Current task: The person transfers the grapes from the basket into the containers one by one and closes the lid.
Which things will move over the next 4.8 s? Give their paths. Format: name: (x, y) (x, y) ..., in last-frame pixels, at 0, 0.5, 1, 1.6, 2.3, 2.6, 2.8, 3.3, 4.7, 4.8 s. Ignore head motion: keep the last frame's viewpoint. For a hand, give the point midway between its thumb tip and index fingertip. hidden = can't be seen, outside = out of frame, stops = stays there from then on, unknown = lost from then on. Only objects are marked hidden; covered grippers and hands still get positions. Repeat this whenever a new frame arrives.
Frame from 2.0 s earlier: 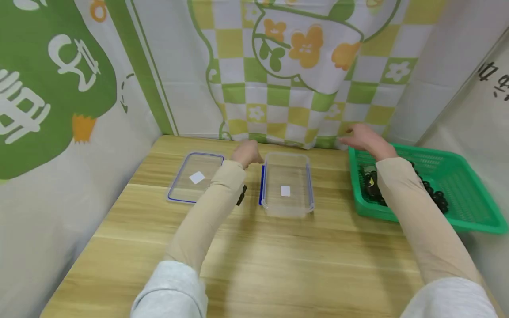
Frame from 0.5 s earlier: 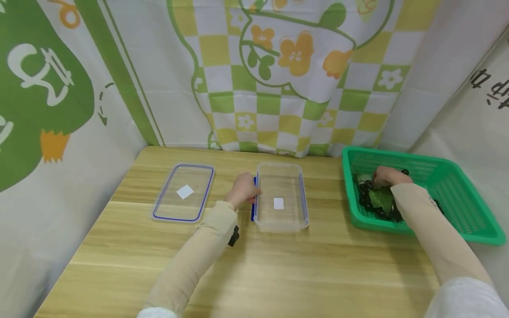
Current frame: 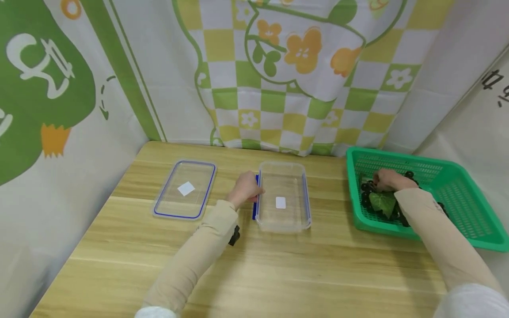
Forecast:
dark grape bunch with green leaves: (380, 201) (381, 193) (381, 185) (384, 176) (382, 169) (372, 166) (364, 163) (343, 161) (299, 170) (296, 171)

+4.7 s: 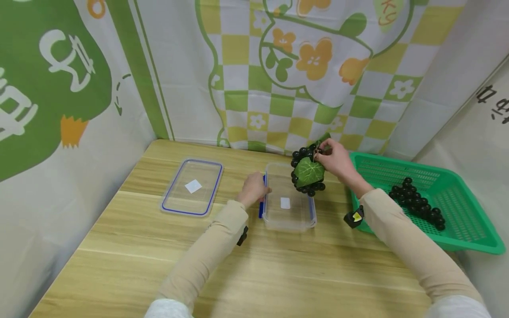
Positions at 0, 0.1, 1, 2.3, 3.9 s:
dark grape bunch with green leaves: (308, 170) (305, 171) (289, 186) stops
right hand: (309, 153) (306, 154) (289, 168) (280, 172) (311, 163)

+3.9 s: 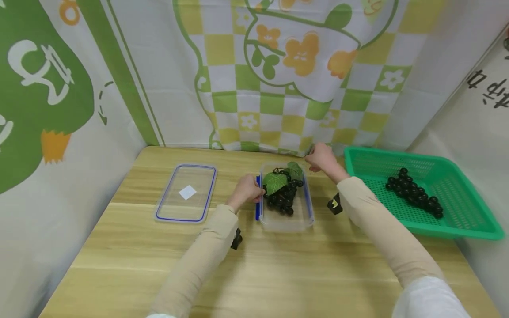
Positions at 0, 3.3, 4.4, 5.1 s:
dark grape bunch without leaves: (413, 193) hidden (380, 158) (356, 152)

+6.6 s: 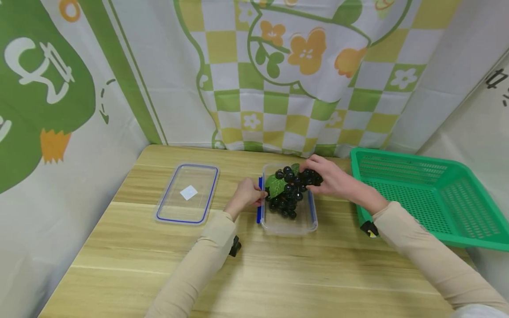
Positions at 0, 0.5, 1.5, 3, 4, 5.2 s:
dark grape bunch without leaves: (300, 180) (291, 202) (289, 214) stops
left hand: (259, 195) (259, 195) (259, 196) (259, 195) (258, 196) (241, 191)
right hand: (296, 180) (287, 200) (287, 212) (281, 209) (293, 197) (301, 195)

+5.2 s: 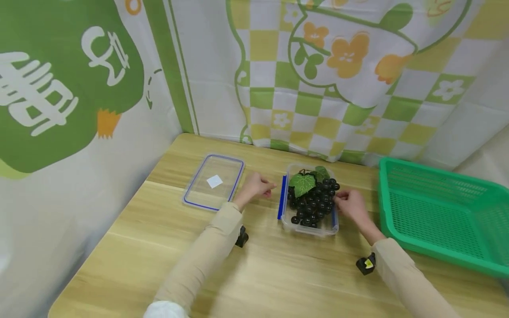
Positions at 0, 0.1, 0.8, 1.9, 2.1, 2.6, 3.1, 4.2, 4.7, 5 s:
clear plastic lid with blue rim: (214, 181) (214, 181) (214, 181) (216, 185) (217, 185) (226, 182) (247, 181) (295, 192) (310, 194) (316, 188)
left hand: (266, 186) (260, 184) (183, 176) (188, 181) (188, 182) (197, 176) (217, 173) (263, 179) (279, 178) (281, 171)
right hand: (325, 197) (325, 197) (326, 198) (327, 198) (326, 199) (326, 199) (326, 200) (328, 203) (337, 191) (344, 187)

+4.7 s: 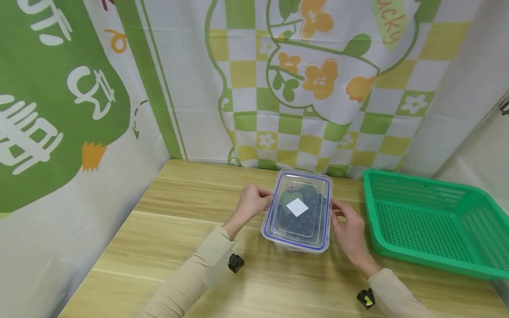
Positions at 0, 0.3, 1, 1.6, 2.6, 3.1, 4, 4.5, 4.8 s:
clear plastic lid with blue rim: (297, 209) (302, 203) (318, 181) (306, 194) (304, 208) (298, 209) stops
left hand: (265, 195) (267, 188) (274, 181) (273, 190) (274, 201) (270, 202) stops
right hand: (322, 204) (329, 199) (335, 195) (325, 205) (320, 215) (313, 214) (314, 212) (311, 213) (310, 213)

